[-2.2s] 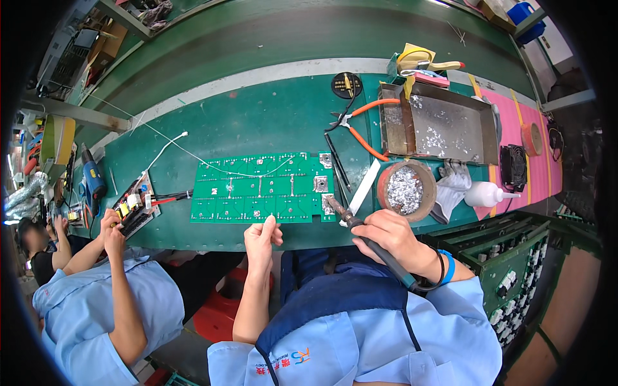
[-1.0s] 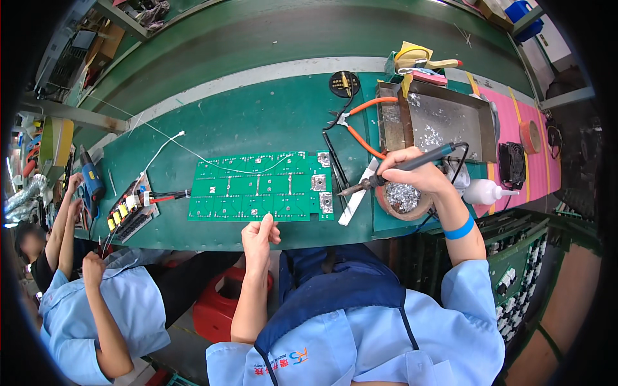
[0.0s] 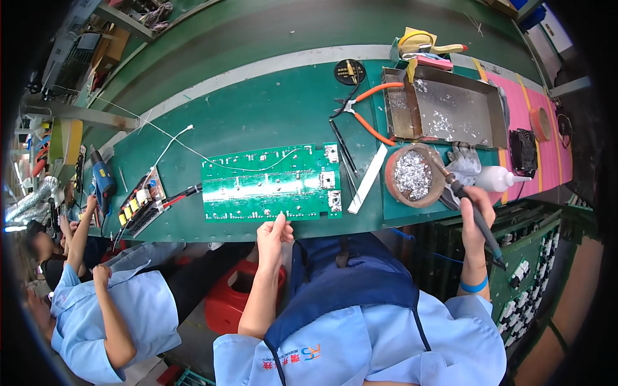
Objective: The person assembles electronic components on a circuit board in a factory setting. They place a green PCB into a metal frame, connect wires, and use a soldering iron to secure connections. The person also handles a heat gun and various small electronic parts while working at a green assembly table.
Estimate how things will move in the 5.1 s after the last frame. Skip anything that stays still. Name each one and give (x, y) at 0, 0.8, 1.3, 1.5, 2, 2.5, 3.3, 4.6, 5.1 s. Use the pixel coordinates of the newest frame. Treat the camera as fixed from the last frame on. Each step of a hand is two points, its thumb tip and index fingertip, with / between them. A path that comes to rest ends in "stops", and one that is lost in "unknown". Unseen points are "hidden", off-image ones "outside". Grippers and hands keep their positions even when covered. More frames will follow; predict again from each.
soldering iron: (470, 205) (456, 141) stops
left hand: (280, 213)/(287, 223) (278, 205)/(286, 214) (278, 207)/(289, 214) (277, 207)/(290, 215) (292, 221)/(299, 223) (197, 202)/(204, 201) (223, 198)/(220, 182) (217, 196)/(228, 184) (213, 224)/(212, 184)
right hand: (465, 198)/(468, 192) (482, 159)/(467, 148) (393, 208)/(381, 211) (318, 229)/(307, 230) (293, 214)/(290, 217) (294, 214)/(294, 208) (293, 208)/(290, 196) (292, 207)/(292, 192) (316, 210)/(310, 167)

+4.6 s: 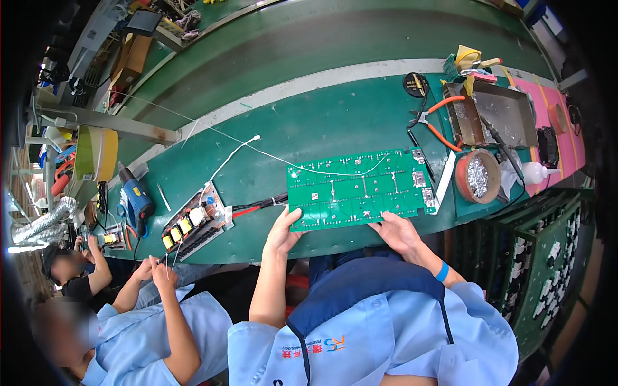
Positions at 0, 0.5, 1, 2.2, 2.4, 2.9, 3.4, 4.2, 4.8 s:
large green circuit board: (359, 189) (373, 180) (401, 188) (414, 178) (414, 180) (415, 181) (419, 179) (432, 184) (434, 189)
left hand: (299, 210)/(305, 196) (319, 239)/(303, 197) (352, 245)/(329, 197) (347, 232)/(346, 212) (346, 234)/(344, 214) (346, 241)/(345, 220) (355, 245)/(352, 223) (379, 252)/(368, 217) (366, 244)/(366, 220)
right hand: (384, 214)/(380, 199) (422, 212)/(408, 174) (443, 207)/(428, 167) (459, 200)/(446, 166) (461, 203)/(446, 168) (459, 204)/(440, 173) (463, 206)/(446, 174) (481, 202)/(462, 169) (482, 203)/(464, 169)

